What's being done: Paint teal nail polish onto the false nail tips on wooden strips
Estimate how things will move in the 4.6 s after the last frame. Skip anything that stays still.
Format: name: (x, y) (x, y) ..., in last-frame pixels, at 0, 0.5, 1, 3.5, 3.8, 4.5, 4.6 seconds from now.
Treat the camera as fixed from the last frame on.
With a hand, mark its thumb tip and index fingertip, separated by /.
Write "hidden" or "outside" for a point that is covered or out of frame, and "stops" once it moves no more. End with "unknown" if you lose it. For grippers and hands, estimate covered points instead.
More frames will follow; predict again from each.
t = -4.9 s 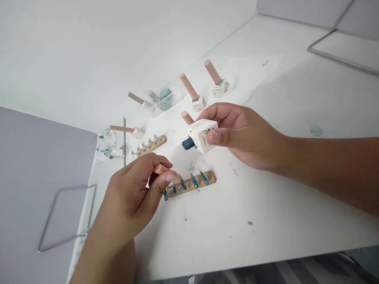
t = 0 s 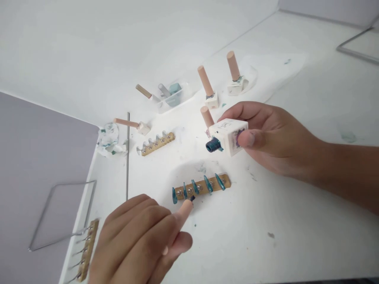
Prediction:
white square bottle of teal nail polish: (229, 136) (227, 144) (231, 142) (228, 147) stops
nail polish brush with peach cap: (180, 219) hidden hidden (164, 218) (153, 216) (155, 206) (156, 206)
right hand: (234, 135)/(228, 127) (231, 143)/(221, 131) (235, 140)/(223, 131) (234, 147)/(221, 132) (229, 149)/(220, 134) (231, 149)/(221, 133) (232, 147)/(222, 132)

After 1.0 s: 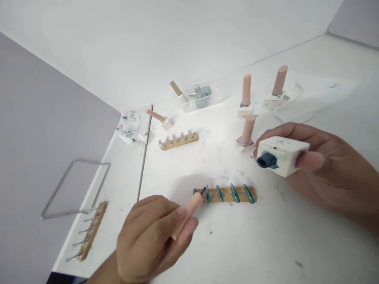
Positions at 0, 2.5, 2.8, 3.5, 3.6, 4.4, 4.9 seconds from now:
nail polish brush with peach cap: hidden (190, 217) (182, 212) (182, 202) (183, 202) (181, 209) (188, 224)
right hand: (297, 154)/(267, 142) (301, 162)/(265, 143) (296, 163)/(265, 144) (298, 162)/(266, 143) stops

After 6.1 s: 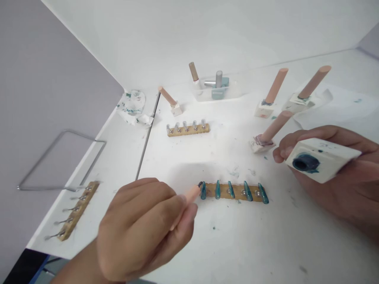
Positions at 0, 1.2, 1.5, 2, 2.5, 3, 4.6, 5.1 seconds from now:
white square bottle of teal nail polish: (320, 159) (321, 159) (321, 159) (324, 153) (318, 150) (312, 154) (298, 169) (297, 168)
nail polish brush with peach cap: (188, 200) (197, 208) (198, 223) (198, 219) (193, 218) (204, 215) hidden (269, 225)
left hand: (186, 200)/(182, 217) (197, 210)/(194, 238) (190, 225)/(178, 261) (196, 218)/(194, 243) (188, 217)/(190, 240) (197, 209)/(210, 236) unknown
right hand: (367, 164)/(298, 141) (360, 165)/(297, 142) (361, 161)/(298, 142) (372, 149)/(301, 136) (362, 152)/(301, 143) (322, 177)/(297, 142) (300, 183)/(290, 164) (296, 179)/(288, 161)

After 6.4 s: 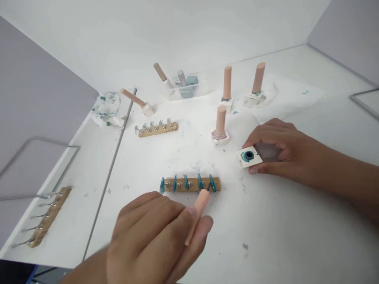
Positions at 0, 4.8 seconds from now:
nail polish brush with peach cap: (198, 213) (199, 205)
left hand: (197, 210)/(196, 222) (200, 205)/(198, 213)

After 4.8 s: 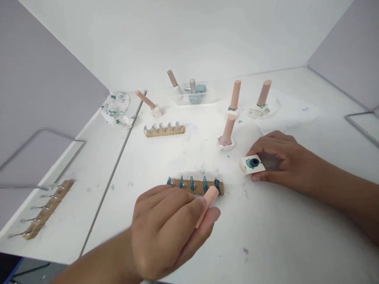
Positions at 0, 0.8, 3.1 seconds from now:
nail polish brush with peach cap: (206, 204) (202, 201) (207, 214)
left hand: (206, 205)/(206, 212) (202, 202)/(200, 208) (205, 208)/(205, 222)

